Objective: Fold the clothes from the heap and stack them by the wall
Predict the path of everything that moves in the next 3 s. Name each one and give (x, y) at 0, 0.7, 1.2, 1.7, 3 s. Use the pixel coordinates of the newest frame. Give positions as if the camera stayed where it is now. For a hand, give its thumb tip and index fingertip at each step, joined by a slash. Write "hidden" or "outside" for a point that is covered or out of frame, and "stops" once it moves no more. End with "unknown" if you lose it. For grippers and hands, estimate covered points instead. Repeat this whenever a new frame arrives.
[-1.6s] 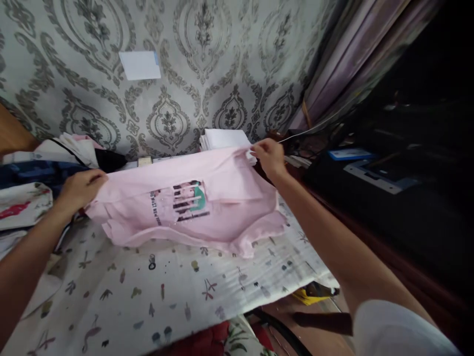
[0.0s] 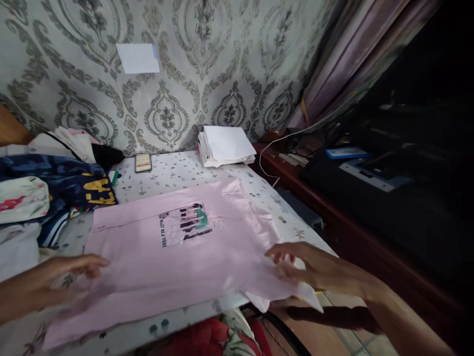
pink printed T-shirt: (181, 252) (185, 242) (190, 235) (191, 240) (180, 240)
left hand: (86, 278)/(101, 262) (101, 195)/(101, 199) (106, 214)/(109, 220) (104, 197)/(106, 199) (159, 227)/(159, 211)
right hand: (278, 266)/(267, 257) (240, 189)/(250, 194) (229, 161)/(233, 162) (220, 154)/(224, 160) (213, 214)/(212, 199)

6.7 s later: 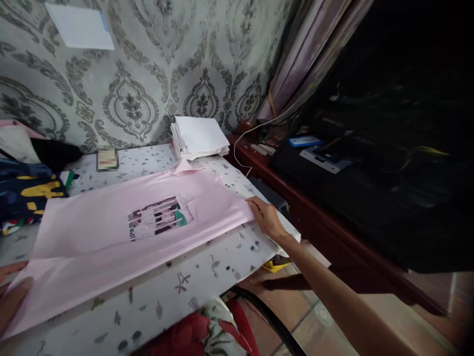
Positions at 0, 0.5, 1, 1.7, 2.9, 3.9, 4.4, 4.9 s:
pink printed T-shirt: (144, 229) (146, 235) (159, 226) (157, 223) (156, 231) (160, 225) (158, 222) (155, 227)
right hand: (249, 203)/(244, 206) (257, 205)/(250, 205) (255, 224)/(251, 208) (261, 219)/(253, 204) (256, 210)/(247, 208) (207, 189)/(205, 189) (204, 204)/(200, 198) (190, 216)/(181, 206)

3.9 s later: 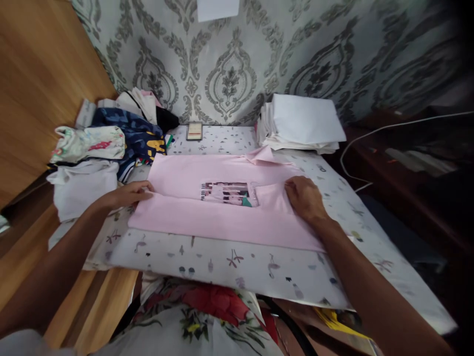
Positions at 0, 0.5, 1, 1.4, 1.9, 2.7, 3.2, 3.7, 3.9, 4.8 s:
pink printed T-shirt: (226, 201) (226, 198) (222, 200) (220, 202) (219, 205) (218, 207) (215, 207) (220, 205) (220, 203) (212, 204)
left hand: (154, 195)/(153, 197) (144, 217)/(147, 198) (187, 207)/(188, 189) (168, 214)/(173, 196) (178, 159)/(178, 153) unknown
right hand: (286, 186)/(283, 185) (280, 200)/(275, 192) (259, 205)/(251, 192) (277, 201)/(273, 186) (271, 158)/(263, 150) (326, 155)/(313, 169) (319, 192)/(305, 201) (304, 204)/(300, 199) (311, 194)/(304, 202) (292, 199)/(282, 186)

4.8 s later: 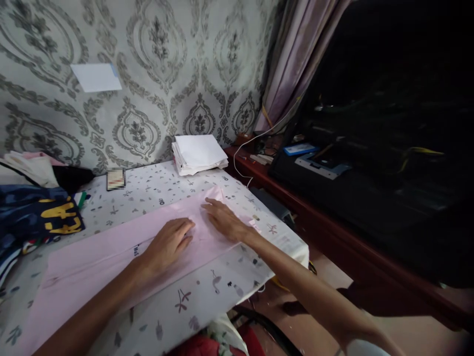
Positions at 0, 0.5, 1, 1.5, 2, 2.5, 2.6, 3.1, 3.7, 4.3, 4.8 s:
pink printed T-shirt: (144, 252) (149, 250) (163, 245) (167, 245) (175, 243) (171, 244) (166, 246) (159, 248) (161, 249) stops
left hand: (191, 234)/(196, 227) (145, 236)/(142, 219) (111, 251)/(110, 233) (51, 256)/(57, 244) (59, 248)/(59, 250) (45, 253)/(49, 250) (43, 262)/(49, 260) (36, 305)/(24, 317) (29, 321)/(32, 304) (62, 255)/(52, 260) (79, 226)/(75, 218)
right hand: (211, 213)/(202, 205) (200, 200)/(205, 190) (203, 200)/(205, 191) (209, 202)/(207, 197) (159, 222)/(156, 212) (125, 253)/(121, 247) (102, 275)/(99, 273) (65, 316)/(58, 315) (68, 310)/(58, 307) outside/(27, 351) (78, 306)/(74, 305)

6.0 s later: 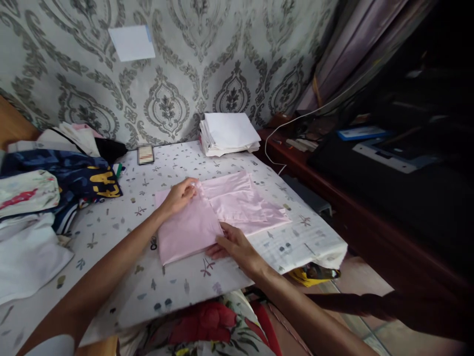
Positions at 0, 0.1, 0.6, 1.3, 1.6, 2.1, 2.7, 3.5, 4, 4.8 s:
left hand: (197, 189)/(199, 184) (196, 202)/(199, 194) (208, 260)/(210, 230) (167, 193)/(164, 193) (166, 193)/(162, 193) (165, 191)/(162, 192) (170, 245)/(165, 240) (172, 251)/(174, 248) (152, 264)/(160, 257) (174, 256)/(172, 257)
right hand: (211, 238)/(205, 228) (214, 237)/(208, 227) (182, 197)/(182, 187) (185, 194)/(186, 184) (185, 195)/(185, 186) (185, 195)/(185, 186) (185, 196)/(184, 187) (181, 249)/(168, 240) (183, 254)/(169, 245) (180, 281)/(176, 266)

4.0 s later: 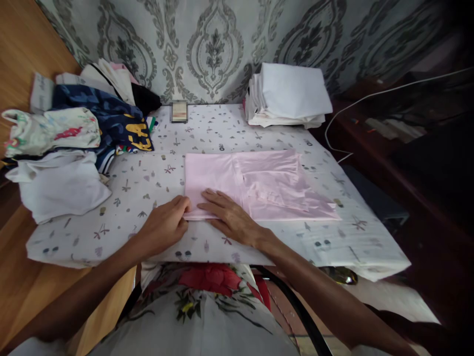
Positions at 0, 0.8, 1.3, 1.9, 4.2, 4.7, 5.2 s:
pink printed T-shirt: (252, 186) (247, 187) (246, 188) (245, 187) (295, 186) stops
left hand: (179, 219)/(187, 215) (200, 218)/(198, 218) (203, 197)/(201, 201) (200, 193)/(204, 196) (298, 172)/(292, 154) (302, 170)/(295, 153) (305, 182)/(298, 165)
right hand: (209, 218)/(196, 207) (208, 242)/(202, 227) (181, 235)/(184, 222) (192, 237)/(182, 224) unknown

